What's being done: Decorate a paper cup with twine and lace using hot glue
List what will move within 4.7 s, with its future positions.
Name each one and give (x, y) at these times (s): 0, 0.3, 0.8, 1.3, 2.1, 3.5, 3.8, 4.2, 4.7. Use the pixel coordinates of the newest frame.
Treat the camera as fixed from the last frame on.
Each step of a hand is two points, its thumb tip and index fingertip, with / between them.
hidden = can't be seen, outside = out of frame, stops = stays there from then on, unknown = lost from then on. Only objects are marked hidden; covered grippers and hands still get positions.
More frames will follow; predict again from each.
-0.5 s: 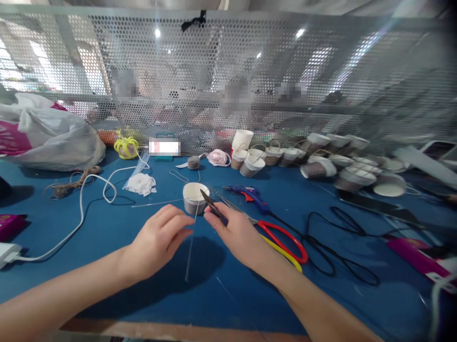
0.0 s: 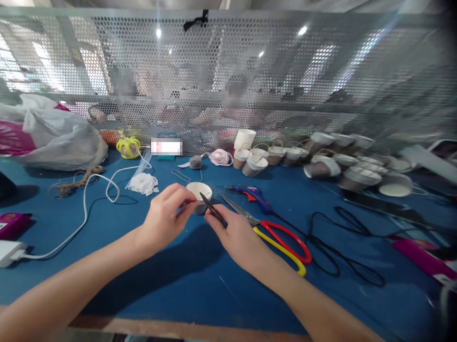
dark metal pliers: (214, 210) (214, 208) (209, 214) (207, 215) (208, 214) (224, 186) (213, 182) (220, 191) (204, 205)
thin metal wire: (182, 238) (174, 234) hidden hidden (168, 250) hidden hidden hidden (152, 231)
left hand: (196, 201)/(194, 206) (194, 206)/(189, 221) (195, 206)/(191, 211) (199, 204)/(191, 215) (188, 208)/(192, 210) (236, 315)/(237, 285) outside/(291, 321) (218, 296)/(241, 288) (186, 198)/(191, 198)
right hand: (205, 213)/(204, 217) (207, 212)/(206, 214) (202, 218)/(201, 225) (198, 222)/(197, 219) (199, 220)/(203, 230) (214, 191)/(218, 200) (206, 186)/(207, 191) (211, 197)/(216, 208) (196, 211)/(197, 220)

